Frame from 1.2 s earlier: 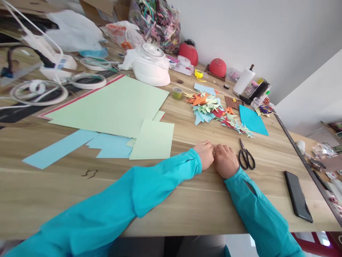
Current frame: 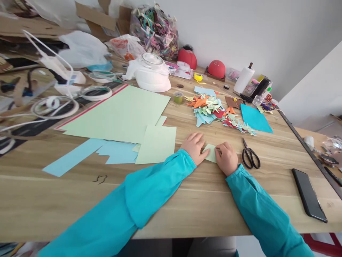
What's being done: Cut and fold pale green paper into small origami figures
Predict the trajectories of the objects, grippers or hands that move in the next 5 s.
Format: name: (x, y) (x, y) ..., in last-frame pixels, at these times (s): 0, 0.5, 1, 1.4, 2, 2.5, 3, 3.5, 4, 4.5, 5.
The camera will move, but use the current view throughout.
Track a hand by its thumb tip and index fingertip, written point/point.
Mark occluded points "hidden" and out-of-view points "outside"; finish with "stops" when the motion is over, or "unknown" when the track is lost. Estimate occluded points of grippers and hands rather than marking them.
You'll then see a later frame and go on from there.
small folded pale green paper: (210, 153) (209, 155) (209, 154) (210, 156) (213, 159) stops
left hand: (209, 150)/(207, 144) (209, 155)/(209, 145) (207, 155)/(210, 145) (206, 157)/(211, 146) (210, 158)/(216, 153) (210, 158)/(215, 155) (210, 159)/(213, 155) (210, 158)/(212, 156) stops
right hand: (217, 149)/(216, 150) (215, 152)/(211, 152) (214, 153)/(210, 154) (212, 156)/(208, 156) (215, 153)/(212, 151) stops

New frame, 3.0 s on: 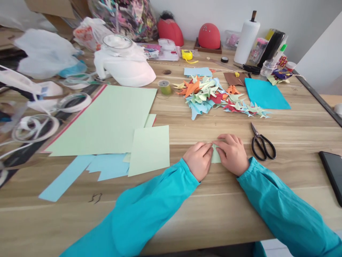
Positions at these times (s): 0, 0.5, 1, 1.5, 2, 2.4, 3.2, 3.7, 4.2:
small folded pale green paper: (215, 155) (216, 155) (216, 155) (216, 155) (215, 155) (214, 155) (208, 154) (212, 151) (216, 156)
left hand: (212, 156)/(215, 150) (212, 154)/(215, 151) (214, 153)/(215, 150) (212, 154)/(214, 150) (215, 153)/(215, 150) (214, 158)/(216, 150) (196, 169)/(201, 164) (211, 150)/(210, 142) (220, 143)/(217, 146)
right hand: (218, 148)/(212, 142) (218, 148)/(212, 142) (218, 148)/(212, 142) (218, 147)/(211, 143) (216, 149)/(212, 143) (216, 152)/(212, 143) (217, 153)/(212, 142) (217, 147)/(214, 139) (216, 148)/(218, 151)

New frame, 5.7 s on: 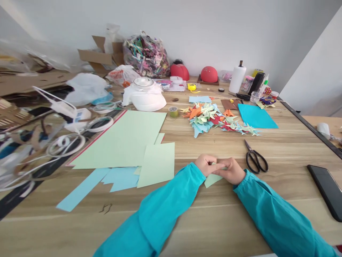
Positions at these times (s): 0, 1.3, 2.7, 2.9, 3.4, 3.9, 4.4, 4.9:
small folded pale green paper: (213, 177) (214, 174) (220, 153) stops
left hand: (225, 163)/(212, 169) (222, 158)/(216, 166) (222, 157)/(215, 167) (224, 163)/(216, 167) (219, 157)/(214, 161) (219, 161)/(219, 166) (222, 163)/(217, 169) (223, 161)/(218, 169)
right hand: (211, 172)/(211, 173) (215, 165)/(220, 173) (223, 154)/(226, 162) (223, 154)/(226, 162) (228, 150)/(224, 161) (220, 159)/(221, 167) (220, 159)/(222, 169) (219, 159)/(224, 166)

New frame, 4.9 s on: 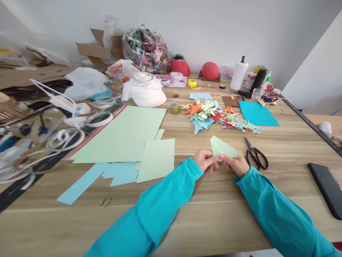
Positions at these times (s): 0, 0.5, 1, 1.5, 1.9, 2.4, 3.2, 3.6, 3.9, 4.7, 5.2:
left hand: (223, 158)/(217, 166) (225, 157)/(218, 165) (226, 162)/(220, 166) (227, 162)/(220, 166) (227, 162)/(220, 167) (221, 153)/(213, 160) (214, 145)/(212, 160) (222, 155)/(215, 164) (226, 162)/(220, 166) (226, 165)/(223, 167) (227, 162)/(222, 166)
right hand: (219, 156)/(223, 163) (218, 157)/(221, 158) (219, 155)/(223, 158) (219, 156)/(222, 159) (219, 156)/(222, 159) (219, 155)/(220, 155) (218, 156)/(219, 156) (219, 156)/(221, 158) (219, 157)/(221, 158) (218, 158)/(220, 157) (219, 155)/(221, 160)

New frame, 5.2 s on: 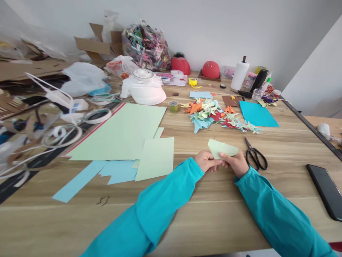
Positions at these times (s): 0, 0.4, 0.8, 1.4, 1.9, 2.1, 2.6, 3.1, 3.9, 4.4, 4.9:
small folded pale green paper: (221, 148) (219, 146) (219, 143) (217, 143) (221, 146) (221, 146) (221, 146) (223, 146) (217, 138) (221, 147) (221, 147)
left hand: (227, 162)/(222, 166) (224, 159)/(217, 166) (222, 152)/(218, 159) (213, 145)/(209, 140) (219, 151)/(216, 148) (219, 153)/(216, 147) (217, 154)/(217, 146) (220, 157)/(221, 150) (212, 141)/(212, 150) (216, 147)/(216, 149) (216, 147)/(215, 145)
right hand: (219, 155)/(221, 160) (224, 148)/(223, 161) (228, 144)/(224, 160) (220, 152)/(219, 148) (218, 156)/(217, 145) (217, 155)/(217, 145) (217, 155)/(217, 145) (221, 152)/(219, 146) (229, 147)/(223, 142) (222, 150)/(220, 147) (222, 150)/(221, 147)

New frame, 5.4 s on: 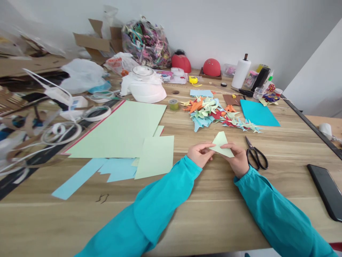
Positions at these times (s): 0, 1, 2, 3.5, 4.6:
small folded pale green paper: (221, 146) (220, 144) (226, 151) stops
left hand: (217, 151)/(216, 146) (220, 152)/(208, 152) (220, 155)/(219, 156) stops
right hand: (219, 153)/(220, 147) (219, 153)/(221, 147) (220, 153)/(221, 154) stops

